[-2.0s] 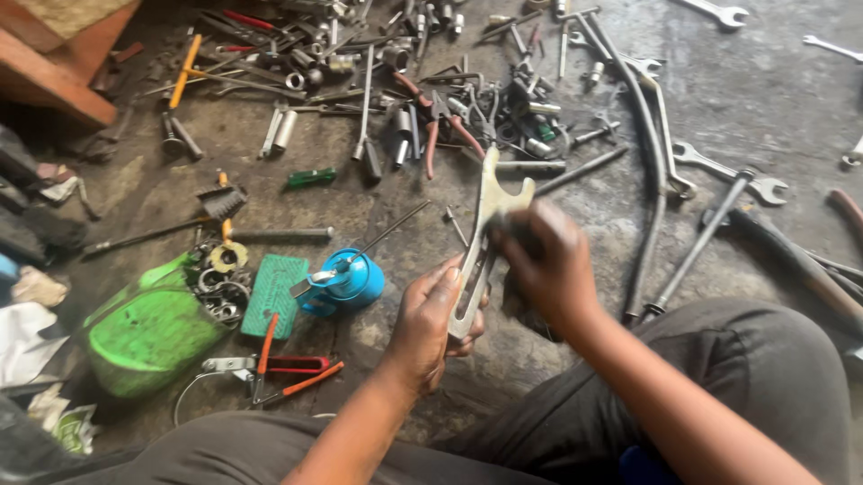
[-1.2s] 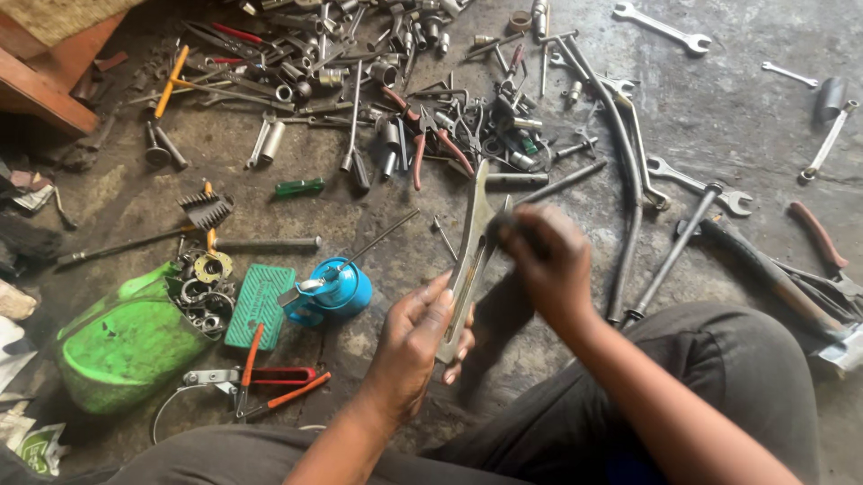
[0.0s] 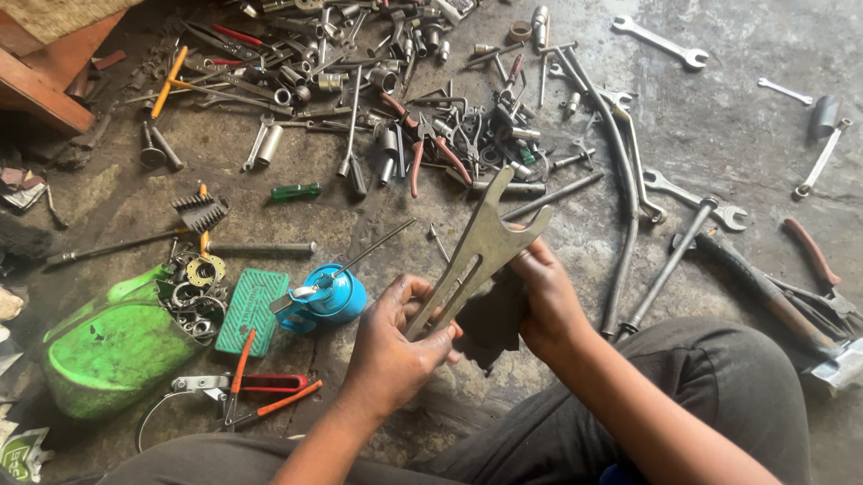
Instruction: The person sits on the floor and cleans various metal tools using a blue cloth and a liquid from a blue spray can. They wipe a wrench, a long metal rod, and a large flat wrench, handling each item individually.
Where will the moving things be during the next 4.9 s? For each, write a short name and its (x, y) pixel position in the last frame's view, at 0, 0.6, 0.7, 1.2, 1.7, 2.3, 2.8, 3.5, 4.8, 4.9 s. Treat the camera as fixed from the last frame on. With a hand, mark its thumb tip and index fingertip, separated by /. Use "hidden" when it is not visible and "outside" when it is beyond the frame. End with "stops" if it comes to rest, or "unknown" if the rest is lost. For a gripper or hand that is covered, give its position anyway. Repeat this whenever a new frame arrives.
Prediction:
large flat forked wrench: (476, 252) (449, 249) (451, 251) (449, 258) (469, 263) (469, 278) (480, 268) (459, 233) (454, 238) (467, 257)
dark dirty rag: (492, 317) (456, 290) (478, 297) (480, 318) (494, 308) (506, 320) (487, 329) (458, 342) (478, 346) (500, 305)
left hand: (453, 328)/(443, 304) (435, 328)/(428, 301) (439, 334)/(432, 310) (441, 335)/(435, 313) (447, 344)/(438, 323) (453, 339)/(448, 316) (423, 266)/(465, 295) (372, 265)/(438, 280) (425, 284)/(448, 296) (434, 300)/(456, 315)
right hand: (513, 250)/(505, 233) (457, 270)/(456, 263) (485, 235)/(490, 226) (492, 238)/(482, 245) (505, 222)/(502, 215) (491, 243)/(487, 250) (486, 261)/(484, 253) (474, 272)/(469, 258) (457, 299)/(459, 282) (499, 238)/(498, 227)

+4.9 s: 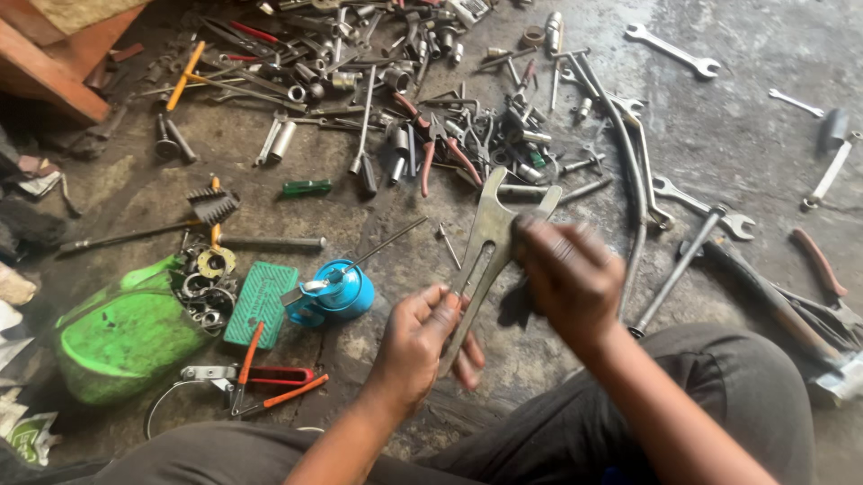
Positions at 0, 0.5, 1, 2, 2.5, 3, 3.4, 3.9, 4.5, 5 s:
large flat forked wrench: (485, 252) (492, 254) (494, 256) (482, 252) (496, 252) (483, 227) (477, 229) (479, 278) (471, 263) (461, 254)
dark dirty rag: (516, 299) (537, 303) (533, 270) (561, 254) (475, 370) (440, 318) (456, 315) (509, 264) (541, 247) (549, 288)
left hand: (452, 292)/(472, 308) (454, 299)/(486, 305) (452, 296)/(478, 303) (468, 299)/(472, 256) (459, 312)/(467, 278) (421, 286)/(453, 270) (428, 277)/(450, 257) (452, 292)/(468, 266) (441, 284)/(457, 257) (430, 286)/(441, 258)
right hand: (518, 234)/(518, 223) (537, 228)/(535, 233) (553, 221)/(538, 214) (583, 207)/(587, 184) (474, 305)/(468, 284) (449, 343)/(438, 322) (458, 339)/(449, 323) (512, 235)/(505, 221) (491, 273)/(480, 259) (554, 225)/(542, 226)

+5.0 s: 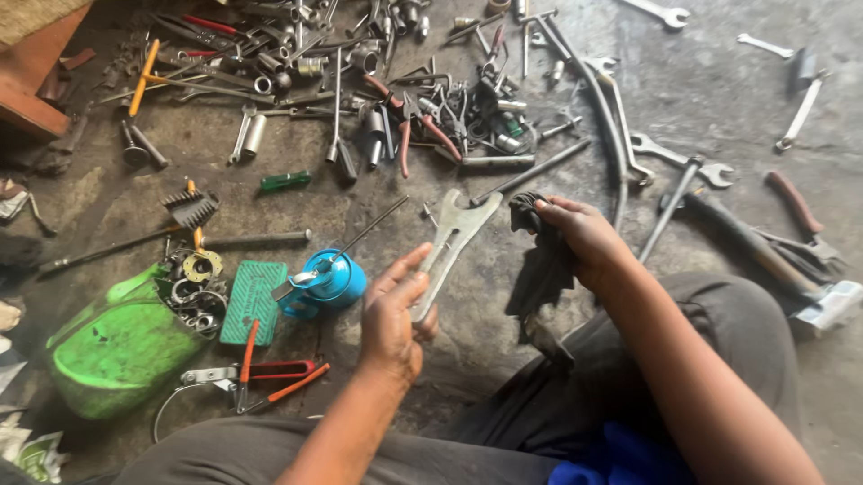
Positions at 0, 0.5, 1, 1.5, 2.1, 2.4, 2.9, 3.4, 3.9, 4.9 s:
large flat forked wrench: (449, 242) (425, 240) (411, 228) (419, 232) (419, 248) (411, 245) (432, 298) (387, 320) (391, 307) (391, 322)
dark dirty rag: (539, 267) (522, 292) (504, 281) (509, 261) (506, 288) stops
blue cloth: (607, 458) (607, 458) (607, 458) (607, 458) (607, 458) (607, 458) (601, 447) (590, 433) (598, 430) (599, 456)
left hand: (421, 277)/(430, 249) (396, 280)/(404, 245) (385, 275)/(391, 236) (391, 274)/(400, 239) (393, 295)/(400, 255) (385, 302)/(383, 261) (395, 383)/(371, 326) (358, 399)/(331, 347) (364, 375)/(343, 326) (372, 379)/(362, 356)
right hand: (538, 205)/(528, 208) (535, 227)/(522, 224) (501, 224)/(498, 215) (525, 210)/(531, 182) (531, 228)/(524, 215) outside outside/(685, 474) (668, 425)/(659, 393) (584, 432)/(561, 408) outside/(637, 451)

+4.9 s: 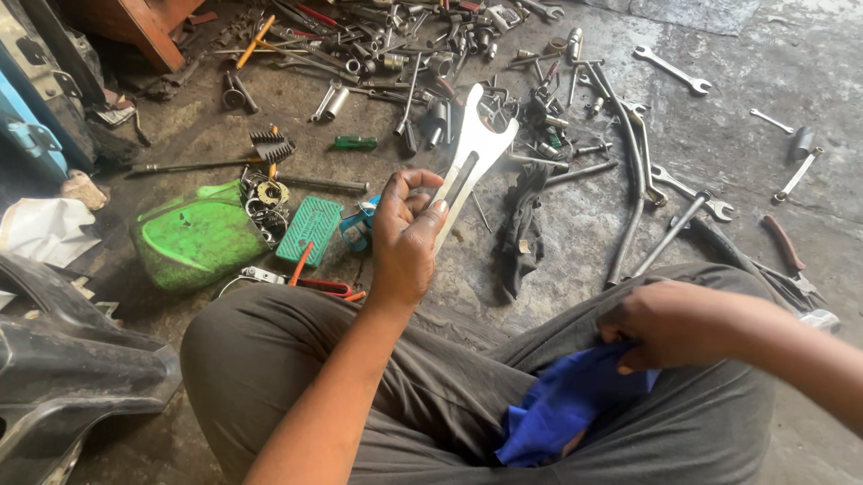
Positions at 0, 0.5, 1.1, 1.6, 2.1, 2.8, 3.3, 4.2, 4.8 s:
large flat forked wrench: (469, 162) (477, 168) (491, 162) (503, 162) (545, 157) (537, 188) (525, 198) (532, 189) (539, 194)
blue cloth: (573, 401) (596, 386) (721, 205) (494, 267) (540, 252) (545, 262) (560, 237) (536, 218) (545, 220)
left hand: (442, 206)/(440, 186) (445, 209)/(444, 188) (450, 213)/(441, 177) (465, 220)/(452, 180) (512, 234)/(508, 199) (499, 233)/(493, 188) (503, 247)/(512, 242) (514, 251)/(515, 232) (527, 243)/(528, 234)
right hand: (628, 368)/(617, 345) (672, 445)/(666, 415) (795, 198)/(795, 206) (518, 236)/(513, 210) (562, 197)/(549, 198) (569, 184)/(552, 185) (593, 176)/(564, 173) (567, 168)/(553, 173) (589, 162)/(564, 174)

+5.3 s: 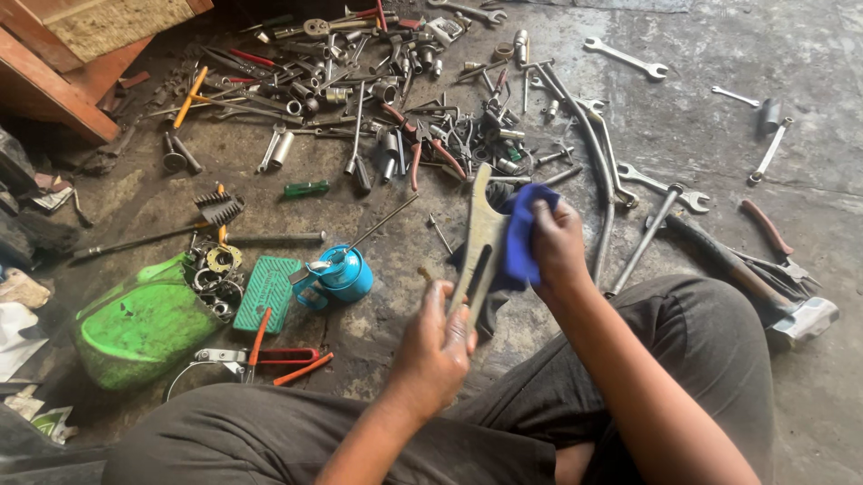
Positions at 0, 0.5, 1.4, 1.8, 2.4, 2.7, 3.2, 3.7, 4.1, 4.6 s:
large flat forked wrench: (481, 252) (479, 253) (422, 232) (388, 226) (450, 234) (450, 234) (452, 223) (456, 237) (482, 216) (465, 240)
blue cloth: (522, 238) (506, 258) (490, 274) (507, 264) (499, 277) (489, 269) (476, 307) (493, 275) (489, 285) (477, 313)
left hand: (463, 311)/(464, 299) (468, 315)/(467, 303) (409, 298)/(418, 287) (375, 287)/(386, 281) (433, 304)/(434, 291) (448, 306)/(446, 296) (426, 288)/(422, 285) (445, 295)/(439, 293) (402, 274)/(411, 286) (385, 258)/(456, 232)
right hand: (536, 199)/(519, 202) (524, 215)/(508, 228) (543, 233)/(510, 224) (522, 268)/(503, 238) (480, 243)/(464, 235) (456, 248)/(451, 244) (434, 291)/(439, 283) (470, 235)/(445, 240) (476, 252)/(465, 242) (463, 273)/(451, 263)

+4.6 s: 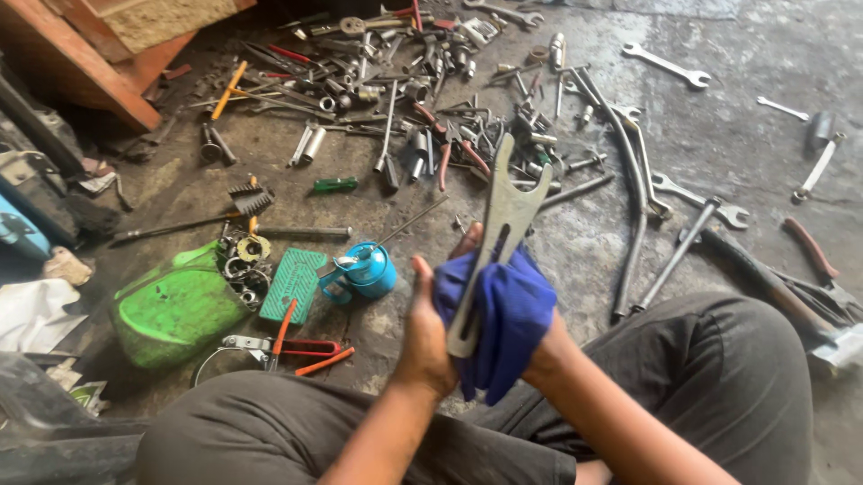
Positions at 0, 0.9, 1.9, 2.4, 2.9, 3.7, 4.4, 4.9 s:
large flat forked wrench: (498, 242) (434, 295) (430, 306) (480, 278) (461, 289) (514, 261) (477, 275) (506, 253)
blue cloth: (506, 317) (494, 345) (486, 384) (491, 357) (488, 368) (515, 310) (501, 331) (503, 318)
left hand: (418, 255)/(488, 235) (376, 220)/(414, 183) (372, 233)/(399, 190) (470, 265)/(451, 195) (427, 267)/(429, 196) (420, 249)/(431, 255) (435, 265)/(466, 278) (451, 289)/(473, 275)
right hand: (494, 275)/(482, 265) (459, 324)/(449, 321) (460, 374)/(439, 343) (476, 300)/(469, 277) (461, 316)/(452, 281) (544, 265)/(524, 266) (511, 282)/(496, 280) (535, 259)/(514, 256)

